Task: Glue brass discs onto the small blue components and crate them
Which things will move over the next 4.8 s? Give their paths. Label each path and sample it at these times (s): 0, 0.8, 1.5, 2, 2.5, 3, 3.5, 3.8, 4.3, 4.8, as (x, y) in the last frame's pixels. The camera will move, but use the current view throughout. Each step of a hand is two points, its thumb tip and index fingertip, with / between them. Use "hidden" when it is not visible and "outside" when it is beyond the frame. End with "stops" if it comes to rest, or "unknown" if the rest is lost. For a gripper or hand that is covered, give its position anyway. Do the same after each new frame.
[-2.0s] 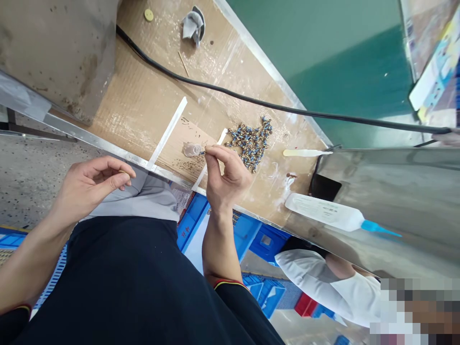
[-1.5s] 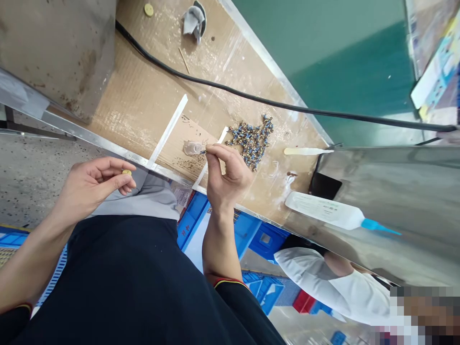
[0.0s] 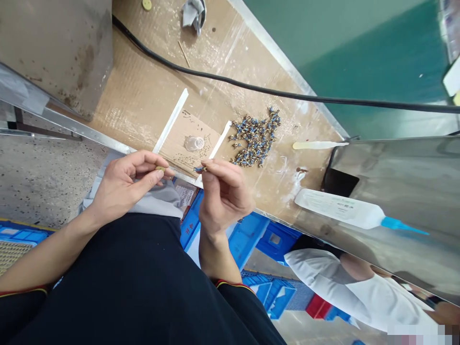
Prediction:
small blue component: (201, 170) (217, 169) (191, 178) (185, 181) (182, 181) (180, 184) (187, 193) (191, 198) (201, 197) (225, 210)
brass disc: (160, 169) (169, 173) (178, 176) (177, 179) (176, 182) (180, 183) (183, 185) (187, 190) (201, 195) (226, 208)
left hand: (170, 171)/(168, 167) (172, 181)/(166, 180) (184, 184)/(189, 169) (179, 187)/(190, 172) (177, 187)/(194, 172) (176, 188)/(191, 174) (179, 188)/(198, 178) (181, 190)/(211, 177) (201, 195)/(206, 169) (223, 212)/(231, 181)
right hand: (208, 171)/(206, 167) (225, 171)/(222, 165) (200, 180)/(201, 177) (192, 181)/(194, 179) (190, 184)/(186, 183) (185, 189)/(184, 188) (198, 189)/(197, 186) (193, 191)/(192, 191) (205, 198)/(204, 196) (224, 211)/(223, 207)

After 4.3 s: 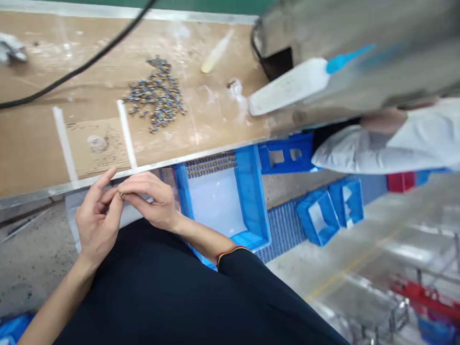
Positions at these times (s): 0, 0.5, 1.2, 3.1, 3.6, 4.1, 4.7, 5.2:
small blue component: (121, 195) (204, 175) hidden hidden hidden hidden hidden hidden
brass disc: (119, 193) (204, 174) hidden hidden hidden hidden hidden hidden
small blue component: hidden hidden hidden hidden hidden (101, 151) (94, 155) (92, 155)
brass disc: hidden hidden hidden hidden hidden (57, 221) (77, 181) (77, 181)
left hand: (123, 192)/(112, 168) (157, 190)/(146, 160) (148, 191)/(132, 164) outside unknown
right hand: (122, 193)/(118, 192) (203, 177)/(201, 174) (192, 181)/(191, 180) (148, 156)/(150, 152) (145, 148)/(145, 149) (106, 148)/(101, 149) (96, 150)/(97, 153) (98, 151)/(90, 155)

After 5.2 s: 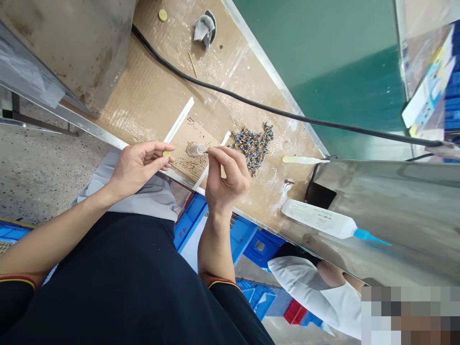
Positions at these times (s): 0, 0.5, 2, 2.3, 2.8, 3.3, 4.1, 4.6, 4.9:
small blue component: (206, 151) (204, 153) (194, 174) (205, 174) (213, 172) (214, 172) (197, 178) (195, 181) (194, 183)
brass disc: (167, 154) (166, 154) (176, 172) (166, 164) (160, 148) (155, 132) (186, 176) (185, 179) (187, 181)
left hand: (173, 159)/(175, 149) (172, 159)/(175, 150) (188, 178)/(182, 172) (181, 165)/(185, 162) (175, 163)/(183, 160) (171, 135)/(175, 130) (191, 183)/(200, 166) (188, 185)/(202, 169) (190, 186)/(203, 167)
right hand: (215, 154)/(206, 151) (213, 154)/(205, 151) (202, 177)/(199, 174) (212, 176)/(210, 172) (219, 175)/(218, 171) (219, 174)/(217, 170) (204, 181)/(205, 177) (201, 182)/(201, 180) (201, 184)/(203, 183)

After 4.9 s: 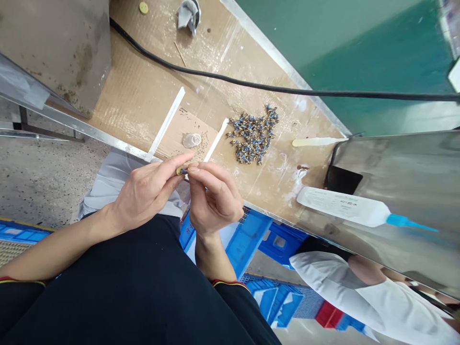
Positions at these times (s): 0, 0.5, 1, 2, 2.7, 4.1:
small blue component: (185, 172) (182, 176) (189, 183) (228, 209) (213, 207) hidden
brass disc: (179, 172) (179, 174) (183, 178) (228, 208) (213, 205) hidden
left hand: (182, 176)/(194, 157) (182, 177)/(194, 157) (179, 182)/(204, 168) (228, 213)/(228, 179) (219, 211)/(218, 178) (205, 196)/(202, 167)
right hand: (193, 174)/(189, 171) (190, 180)/(185, 174) (203, 186)/(203, 179) (238, 215)/(233, 209) (213, 207)/(212, 205) (249, 219)/(238, 216)

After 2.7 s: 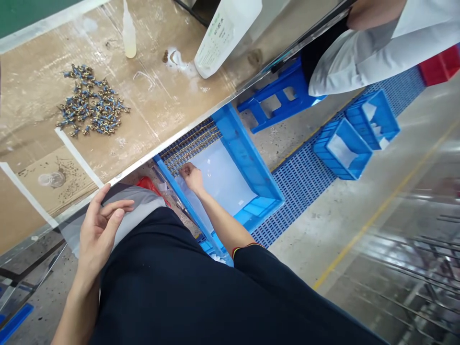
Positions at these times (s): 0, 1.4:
left hand: (124, 209)/(110, 184) (105, 213)/(97, 191)
right hand: (182, 172)/(181, 171) (192, 157)/(191, 162)

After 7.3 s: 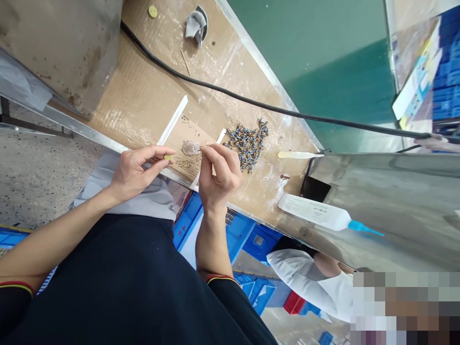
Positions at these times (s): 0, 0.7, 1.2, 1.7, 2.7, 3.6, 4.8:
small blue component: (199, 150) (203, 148) (206, 146) (211, 147) (187, 176) (184, 180) (184, 191)
brass disc: (169, 157) (170, 158) (169, 158) (169, 157) (180, 175) (180, 180) (181, 190)
left hand: (171, 162)/(176, 154) (170, 162)/(176, 154) (169, 162)/(176, 153) (174, 163)/(174, 151) (185, 181)/(187, 168) (183, 184)/(196, 176) (180, 187)/(190, 187)
right hand: (209, 153)/(198, 150) (213, 149)/(204, 146) (215, 148)/(206, 144) (220, 150)/(212, 145) (194, 179)/(191, 177) (192, 183)/(189, 182) (182, 202)/(184, 205)

